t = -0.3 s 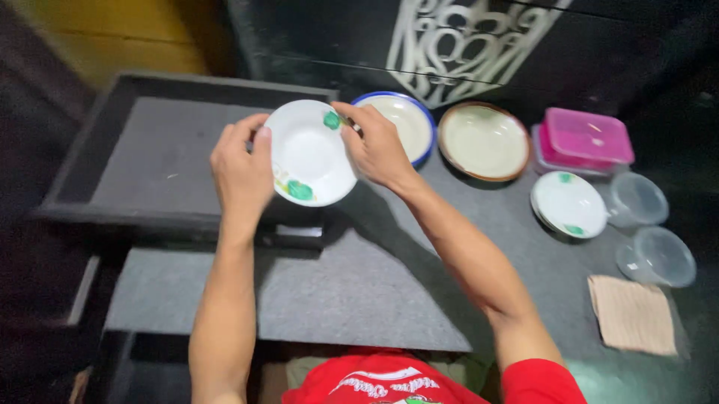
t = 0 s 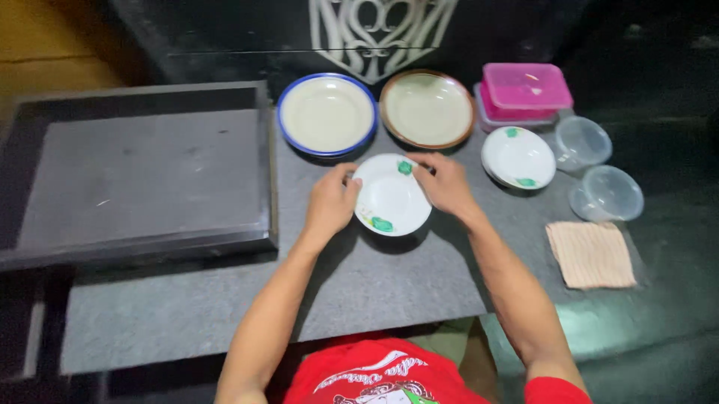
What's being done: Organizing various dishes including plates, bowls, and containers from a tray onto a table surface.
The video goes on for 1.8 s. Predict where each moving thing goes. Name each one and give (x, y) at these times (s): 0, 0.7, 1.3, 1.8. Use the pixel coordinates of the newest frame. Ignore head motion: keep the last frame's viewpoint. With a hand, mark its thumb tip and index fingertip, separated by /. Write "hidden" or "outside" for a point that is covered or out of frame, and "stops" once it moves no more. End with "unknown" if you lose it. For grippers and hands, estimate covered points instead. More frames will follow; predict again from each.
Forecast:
white bowl with green flowers: (391, 194) (415, 205) stops
peach striped cloth: (591, 254) (591, 254) (588, 262) (554, 251)
left hand: (357, 182)/(356, 169) (478, 203)/(483, 193) (571, 249)/(565, 229) (521, 246)/(522, 209)
right hand: (416, 171)/(408, 157) (508, 206)/(507, 193) (601, 265)/(621, 270) (568, 258)/(573, 237)

